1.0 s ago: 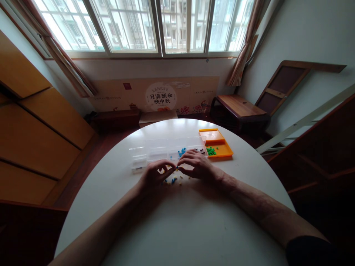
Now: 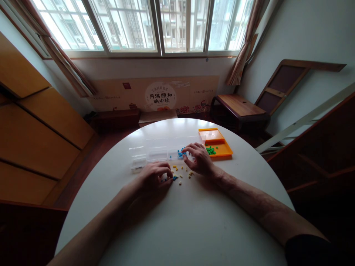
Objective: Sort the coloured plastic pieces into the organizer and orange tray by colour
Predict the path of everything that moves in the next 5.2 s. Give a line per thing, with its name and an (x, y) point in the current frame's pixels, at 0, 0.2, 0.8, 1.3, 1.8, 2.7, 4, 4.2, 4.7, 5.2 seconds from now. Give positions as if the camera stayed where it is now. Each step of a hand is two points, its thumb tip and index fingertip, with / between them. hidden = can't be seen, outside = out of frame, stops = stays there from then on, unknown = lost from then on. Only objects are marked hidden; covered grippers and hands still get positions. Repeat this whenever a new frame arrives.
small blue plastic piece: (173, 179) (173, 178) (172, 172) (174, 168) (182, 152) hidden hidden hidden hidden hidden
small blue plastic piece: (176, 178) (176, 178) (176, 178) (176, 178) (176, 178) (174, 169) (183, 153) (183, 153) hidden hidden
small blue plastic piece: hidden hidden hidden hidden hidden (176, 176) (176, 176) (175, 174) (174, 172) (174, 169)
left hand: (170, 178)/(171, 180) (171, 177)/(171, 180) (172, 171)/(170, 174) (173, 169)/(173, 170) (172, 178)/(172, 176) (173, 170)/(172, 172) (174, 175)/(173, 176) (174, 174)/(172, 176) (174, 171)/(172, 173) (173, 168)/(171, 170)
right hand: (184, 156)/(182, 154) (184, 157)/(182, 155) (178, 173)/(177, 169) (178, 171)/(177, 170) (184, 153)/(183, 152) (177, 171)/(176, 170) (184, 155)/(183, 154) (185, 155)/(183, 154) (184, 157)/(182, 156) (176, 171)/(177, 169)

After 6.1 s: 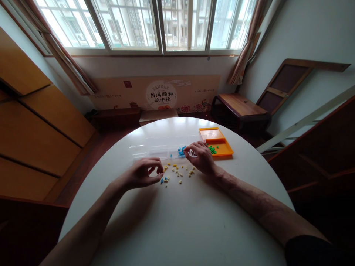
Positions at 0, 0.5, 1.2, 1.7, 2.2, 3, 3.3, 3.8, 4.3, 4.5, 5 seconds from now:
small blue plastic piece: (161, 181) (161, 181) (170, 166) (176, 168) (184, 150) hidden hidden hidden hidden hidden hidden
small blue plastic piece: (165, 180) (165, 180) (165, 180) (165, 180) (165, 180) (170, 169) (175, 169) (177, 162) (182, 152) hidden hidden
small blue plastic piece: hidden hidden hidden hidden hidden (167, 178) (167, 178) (167, 178) (166, 177) (167, 171) (175, 165)
left hand: (162, 174)/(161, 177) (161, 180)/(163, 180) (169, 166)/(169, 168) (175, 168)/(174, 171) (163, 182)/(161, 179) (170, 170)/(169, 172) (172, 171)/(172, 172) (167, 170)/(167, 171) (166, 179)/(166, 180) (166, 172)/(166, 173) (174, 166)/(175, 164)
right hand: (184, 152)/(185, 153) (184, 154)/(185, 154) (180, 165)/(179, 165) (178, 169)/(178, 169) (185, 152)/(184, 152) (177, 171)/(177, 169) (177, 171)/(177, 170) (179, 162)/(179, 164) (184, 155)/(182, 154) (184, 155)/(182, 154) (177, 170)/(178, 165)

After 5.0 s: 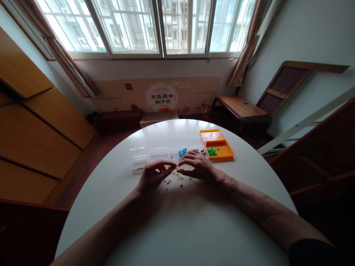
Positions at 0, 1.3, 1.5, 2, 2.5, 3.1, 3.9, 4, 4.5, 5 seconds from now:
small blue plastic piece: (176, 167) (186, 152) hidden hidden hidden hidden hidden hidden hidden hidden
small cream plastic piece: hidden hidden hidden hidden (191, 172) (192, 172) (190, 174) (189, 176) (187, 177) (162, 157)
left hand: (175, 168)/(175, 167) (164, 171)/(166, 173) (164, 172)/(167, 173) (165, 170)/(169, 168) (166, 169)/(169, 167) (169, 174)/(170, 170) (184, 179)/(184, 178) (184, 177)/(185, 179) (185, 179)/(185, 180) (161, 157)/(161, 158)
right hand: (178, 172)/(179, 168) (185, 153)/(187, 153) (184, 154)/(186, 155) (180, 166)/(183, 166) (193, 170)/(194, 172) (195, 175)/(193, 176) (190, 177)/(191, 174) (190, 177)/(191, 175) (189, 179)/(189, 177) (193, 167)/(191, 167)

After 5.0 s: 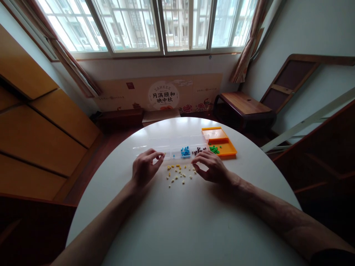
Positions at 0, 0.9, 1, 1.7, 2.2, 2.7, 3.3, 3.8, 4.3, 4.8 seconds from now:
small cream plastic piece: hidden hidden hidden (192, 170) (188, 170) (184, 173) (175, 167) (164, 158) hidden hidden
left hand: (163, 155)/(164, 156) (162, 160)/(164, 161) (162, 160)/(164, 161) (172, 169)/(173, 168) (182, 174)/(182, 172) (182, 175)/(184, 175) (175, 167)/(175, 168) (163, 158)/(164, 159) (162, 158)/(163, 159) (179, 170)/(177, 168)
right hand: (195, 165)/(193, 166) (197, 171)/(195, 172) (197, 170)/(195, 172) (195, 170)/(194, 173) (189, 172)/(190, 172) (187, 175)/(187, 174) (193, 168)/(192, 170) (193, 173)/(193, 177) (192, 172)/(192, 174) (188, 171)/(188, 171)

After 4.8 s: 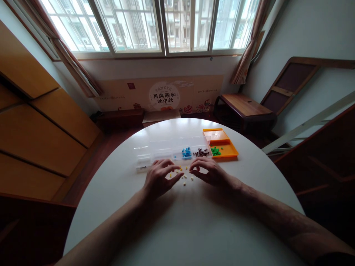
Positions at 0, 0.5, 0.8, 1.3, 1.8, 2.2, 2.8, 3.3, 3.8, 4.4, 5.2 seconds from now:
small cream plastic piece: (190, 171) (187, 174) (186, 175) (161, 158) hidden hidden hidden hidden hidden hidden hidden
small cream plastic piece: hidden hidden hidden hidden (191, 171) (189, 172) (189, 176) (189, 181) (165, 158) hidden hidden
left hand: (182, 172)/(179, 170) (185, 176)/(186, 175) (185, 176)/(185, 176) (160, 157)/(161, 158) (160, 157)/(161, 159) (182, 175)/(184, 175) (188, 180)/(190, 177) (188, 182)/(189, 183) (164, 159)/(165, 160) (163, 158)/(164, 159) (185, 177)/(186, 178)
right hand: (191, 173)/(191, 173) (189, 175)/(189, 176) (188, 176)/(188, 176) (196, 176)/(196, 174) (194, 172)/(194, 173) (190, 173)/(191, 173) (189, 177)/(190, 177) (189, 181)/(192, 178) (195, 181)/(195, 180) (194, 177)/(194, 179) (190, 178)/(189, 177)

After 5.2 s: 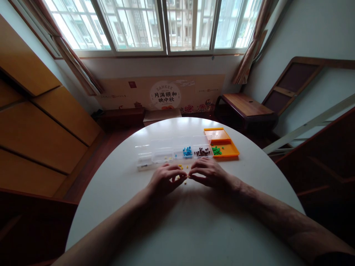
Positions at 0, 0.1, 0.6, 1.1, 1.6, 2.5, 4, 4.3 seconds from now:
small cream plastic piece: (187, 175) (186, 175) (168, 158) hidden hidden hidden hidden hidden
small cream plastic piece: hidden hidden hidden (192, 167) (192, 167) (180, 169) hidden hidden
left hand: (185, 176)/(186, 177) (185, 176)/(186, 177) (167, 158)/(167, 161) (161, 156)/(162, 158) (180, 173)/(180, 172) (179, 169)/(180, 170) (174, 166)/(174, 166) (184, 175)/(184, 173)
right hand: (190, 177)/(190, 176) (191, 175)/(191, 175) (193, 171)/(193, 167) (194, 169)/(192, 169) (193, 167)/(193, 169) (190, 176)/(190, 173) stops

